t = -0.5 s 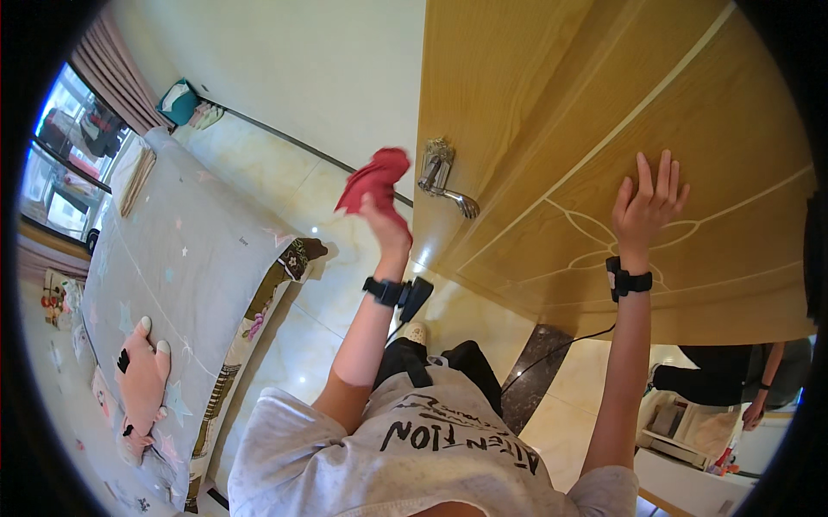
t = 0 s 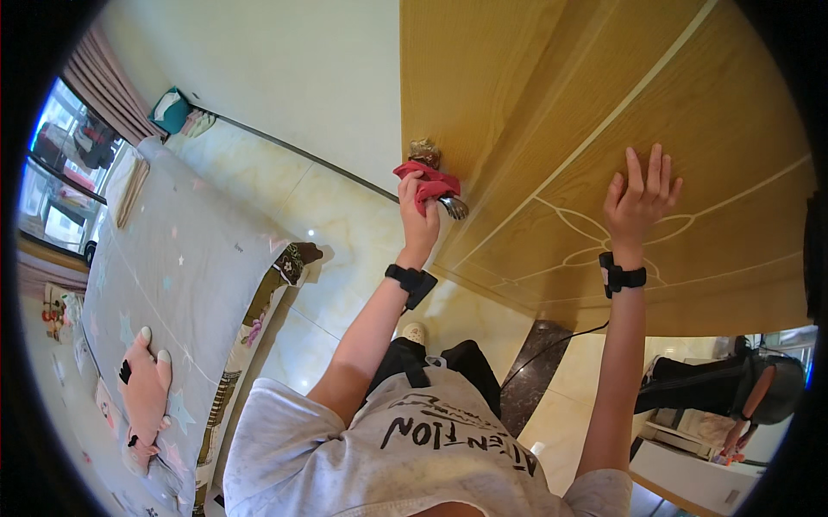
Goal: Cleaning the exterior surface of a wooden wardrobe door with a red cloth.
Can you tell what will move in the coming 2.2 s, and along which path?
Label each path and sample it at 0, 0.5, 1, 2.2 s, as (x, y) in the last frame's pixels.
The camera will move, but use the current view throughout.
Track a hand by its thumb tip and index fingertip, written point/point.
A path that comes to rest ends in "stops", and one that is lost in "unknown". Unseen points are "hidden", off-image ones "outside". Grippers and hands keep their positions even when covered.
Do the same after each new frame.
red cloth: (431, 185) (418, 183) (370, 196) outside
left hand: (430, 196)/(431, 181) (415, 193)/(414, 176) (347, 189)/(363, 166) outside
right hand: (621, 171)/(629, 149) (625, 170)/(631, 149) (627, 155)/(634, 132) (611, 161)/(619, 139)

